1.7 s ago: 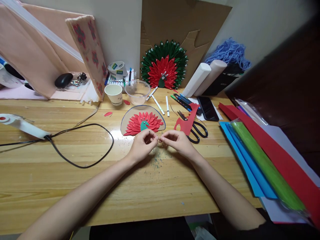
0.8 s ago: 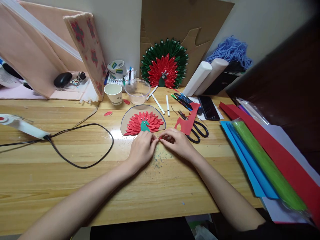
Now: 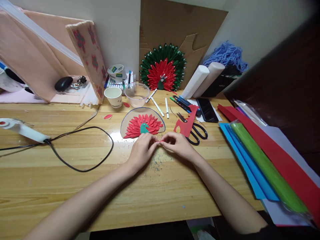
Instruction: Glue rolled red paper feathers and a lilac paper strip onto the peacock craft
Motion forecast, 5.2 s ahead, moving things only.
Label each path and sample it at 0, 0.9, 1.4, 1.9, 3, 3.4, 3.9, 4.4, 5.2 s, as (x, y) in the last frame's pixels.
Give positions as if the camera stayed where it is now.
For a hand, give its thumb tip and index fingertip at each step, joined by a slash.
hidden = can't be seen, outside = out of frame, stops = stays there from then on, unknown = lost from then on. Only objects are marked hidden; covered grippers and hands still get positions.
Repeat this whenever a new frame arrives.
rolled red paper feather: (159, 143) (160, 141) (160, 141) (161, 139) (161, 139) (161, 139) (161, 138) (166, 132) (163, 128)
left hand: (160, 143)/(157, 144) (159, 140)/(158, 142) (159, 140)/(158, 141) (159, 140)/(158, 139) (159, 141)/(160, 141) (159, 140)/(160, 141) (159, 139)/(159, 141) (157, 138)/(157, 142) (151, 133)/(150, 135)
right hand: (160, 143)/(161, 143) (160, 142)/(161, 143) (160, 141)/(161, 143) (160, 141)/(161, 142) (163, 140)/(161, 138) (164, 138)/(161, 138) (163, 138)/(162, 137) (168, 130)/(169, 131) (165, 127)/(165, 127)

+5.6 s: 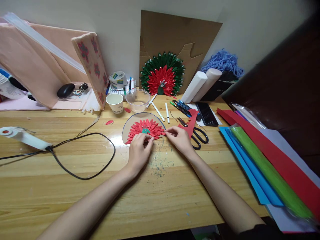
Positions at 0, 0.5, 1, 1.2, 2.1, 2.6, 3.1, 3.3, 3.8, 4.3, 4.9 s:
right hand: (165, 132)/(164, 133) (164, 133)/(163, 131) (163, 135)/(163, 135) (163, 135)/(162, 136) (165, 132)/(165, 134) (166, 133)/(165, 134) (165, 135)/(164, 135) (164, 135)/(163, 135) (163, 136)/(162, 136) stops

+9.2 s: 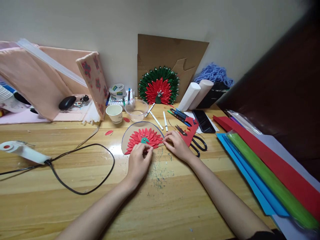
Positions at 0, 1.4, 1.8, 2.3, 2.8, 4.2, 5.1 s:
rolled red paper feather: (162, 141) (162, 141) (162, 141) (163, 140) (87, 161) outside outside
white hot glue gun: (26, 152) (26, 152) (26, 152) (26, 152) (26, 152) (23, 181) (26, 181)
left hand: (152, 148)/(151, 151) (152, 148)/(151, 151) (152, 148)/(152, 151) (150, 148)/(152, 148) (84, 165)/(93, 161) outside outside
right hand: (165, 142)/(164, 142) (165, 141)/(164, 142) (166, 141)/(165, 142) (162, 145)/(160, 146) (82, 170)/(85, 169) (30, 191)/(40, 189) (31, 191)/(45, 188)

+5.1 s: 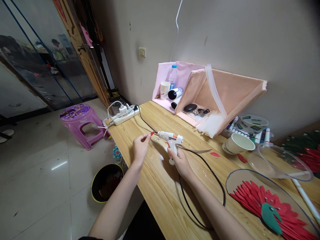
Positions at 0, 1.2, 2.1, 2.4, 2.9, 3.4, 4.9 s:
rolled red paper feather: (152, 134) (150, 131) (270, 173) (311, 202) (305, 209) outside outside
white hot glue gun: (171, 141) (171, 124) (167, 122) stops
left hand: (151, 135)/(151, 134) (149, 134)/(149, 133) (274, 173)/(270, 171) (318, 206)/(316, 204) (305, 209)/(305, 210) (307, 228)/(307, 226) (319, 238)/(314, 235)
right hand: (168, 148)/(167, 150) (168, 132)/(167, 134) (281, 189)/(265, 180) outside/(304, 205) (315, 223)/(306, 217) outside outside

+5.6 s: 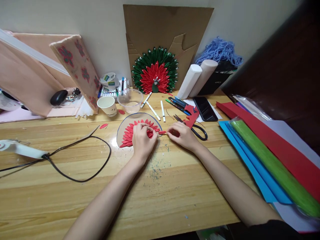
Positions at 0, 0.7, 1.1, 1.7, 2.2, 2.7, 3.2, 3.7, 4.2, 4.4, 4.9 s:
right hand: (169, 133)/(168, 135) (171, 131)/(170, 133) (169, 132)/(169, 134) (165, 134)/(164, 135) (163, 134)/(163, 135) (163, 133)/(163, 133) (160, 134)/(158, 134) (160, 134)/(158, 134) (160, 134)/(157, 134) (160, 133)/(157, 133) (163, 132)/(158, 131)

